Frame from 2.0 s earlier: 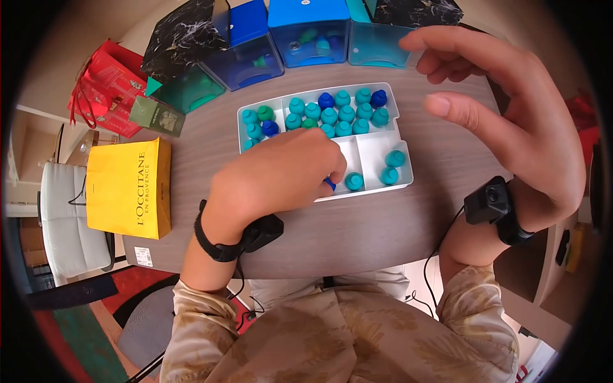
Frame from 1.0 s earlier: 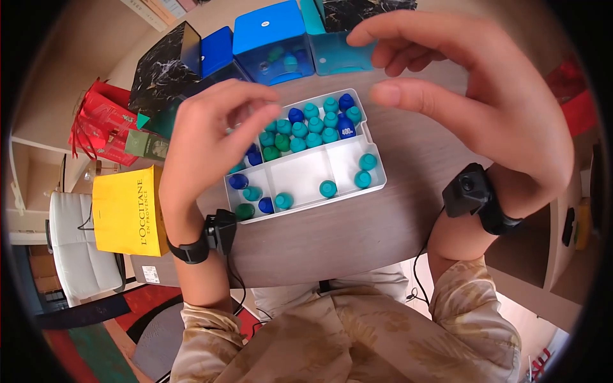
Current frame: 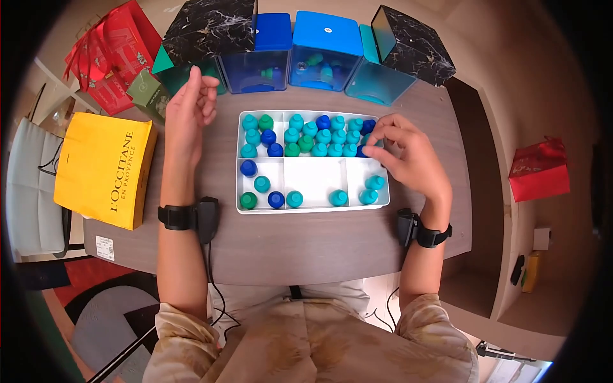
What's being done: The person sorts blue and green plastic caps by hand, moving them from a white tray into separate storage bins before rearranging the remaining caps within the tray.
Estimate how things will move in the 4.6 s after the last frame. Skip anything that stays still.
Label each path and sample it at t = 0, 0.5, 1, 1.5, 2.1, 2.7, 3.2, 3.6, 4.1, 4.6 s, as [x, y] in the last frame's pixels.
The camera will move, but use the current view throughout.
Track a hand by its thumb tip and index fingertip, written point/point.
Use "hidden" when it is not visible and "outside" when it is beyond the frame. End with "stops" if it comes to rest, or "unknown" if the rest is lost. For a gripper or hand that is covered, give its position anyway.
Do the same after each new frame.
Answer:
teal plastic cap: [294, 199] [294, 199] [294, 199] [294, 199] [294, 199] [294, 199] [293, 200] [306, 120] stops
right hand: [373, 149]/[373, 138] [382, 138]/[380, 130] [375, 138]/[375, 129] [381, 126]/[375, 114] [321, 129]/[307, 115] [318, 124]/[308, 116] [298, 210]/[293, 195] [317, 122]/[315, 113] [314, 148]/[310, 137] [278, 200]/[277, 189]

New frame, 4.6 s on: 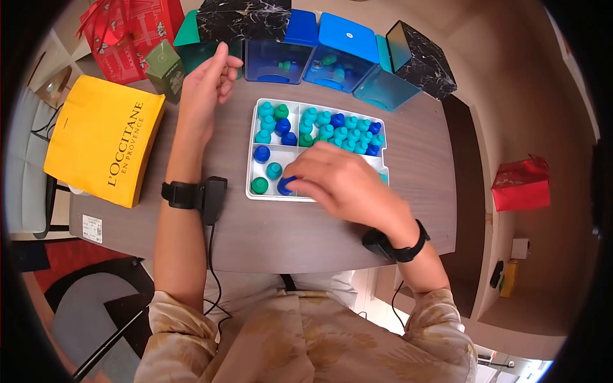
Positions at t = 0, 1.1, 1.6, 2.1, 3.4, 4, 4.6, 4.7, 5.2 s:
dark blue plastic cap: [285, 186] [304, 188] stops
right hand: [299, 184]/[298, 173] [313, 190]/[311, 180] [385, 139]/[384, 129] [380, 139]/[379, 128] [386, 99]/[375, 91] [385, 118]/[379, 114] [393, 119]/[390, 108] stops

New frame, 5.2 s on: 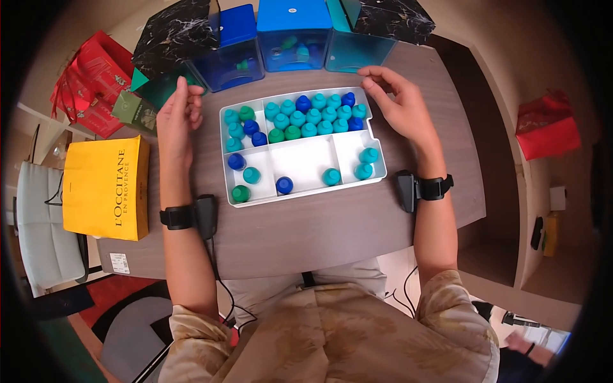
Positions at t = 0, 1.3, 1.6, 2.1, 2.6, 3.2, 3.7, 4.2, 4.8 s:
dark blue plastic cap: [284, 185] [284, 185] [284, 185] [312, 183] hidden hidden [314, 180] stops
teal plastic cap: [251, 174] [251, 174] [251, 174] [251, 174] [252, 174] [298, 183] stops
green plastic cap: [240, 193] [240, 193] [240, 193] [240, 193] [240, 193] [240, 193] [272, 160] [283, 176] [283, 176]
dark blue plastic cap: [237, 161] [237, 161] [237, 161] [237, 161] [237, 161] [237, 161] [237, 161] [237, 161] [280, 143]
right hand: [368, 83]/[363, 72] [362, 132]/[352, 129] [334, 146]/[324, 129] [288, 181]/[303, 175] [259, 178]/[251, 170] [264, 183]/[261, 174] [264, 168]/[256, 158] [256, 166]/[253, 156] [277, 150]/[277, 135]

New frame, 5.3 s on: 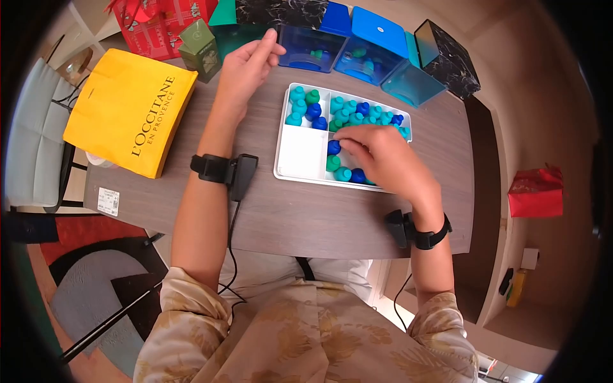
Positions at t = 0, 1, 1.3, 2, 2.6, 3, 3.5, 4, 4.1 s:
teal plastic cap: [386, 179] [386, 179] [386, 179] [359, 147] [353, 150] stops
left hand: [272, 34]/[283, 54] [273, 33]/[284, 54] [272, 33]/[282, 53] [272, 35]/[282, 54] [282, 45]/[286, 64] [297, 62]/[293, 80] [319, 99]/[319, 67] [334, 143]/[358, 101] [335, 143]/[359, 101]
right hand: [348, 144]/[344, 136] [357, 148]/[358, 137] [389, 164]/[391, 153] [372, 149]/[372, 141] [423, 102]/[414, 106] [416, 102]/[400, 112] stops

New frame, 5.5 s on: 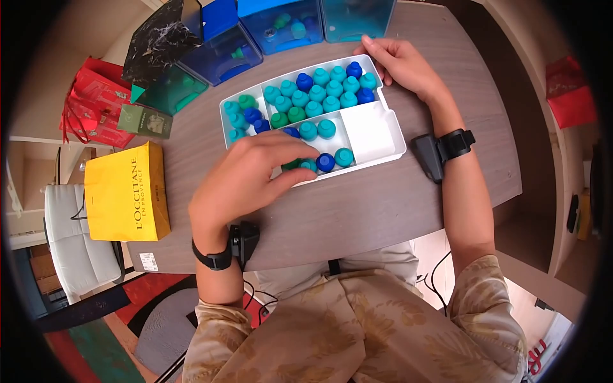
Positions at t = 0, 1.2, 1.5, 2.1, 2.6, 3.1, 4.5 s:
left hand: [313, 179]/[313, 156] [284, 139]/[286, 125] [287, 139]/[289, 126] [288, 140]/[292, 128] [284, 138]/[286, 126] [288, 160]/[288, 144] [210, 88]/[229, 99]

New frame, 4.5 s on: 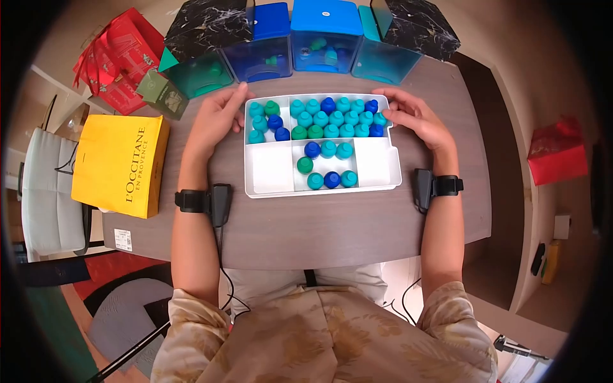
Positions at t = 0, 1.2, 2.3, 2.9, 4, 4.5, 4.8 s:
left hand: [245, 84]/[254, 100] [283, 129]/[264, 95] [256, 117]/[260, 96] [271, 116]/[264, 98] [261, 113]/[262, 100] [257, 106]/[258, 97] [251, 100]/[251, 100]
right hand: [384, 112]/[375, 94] [381, 99]/[372, 98] stops

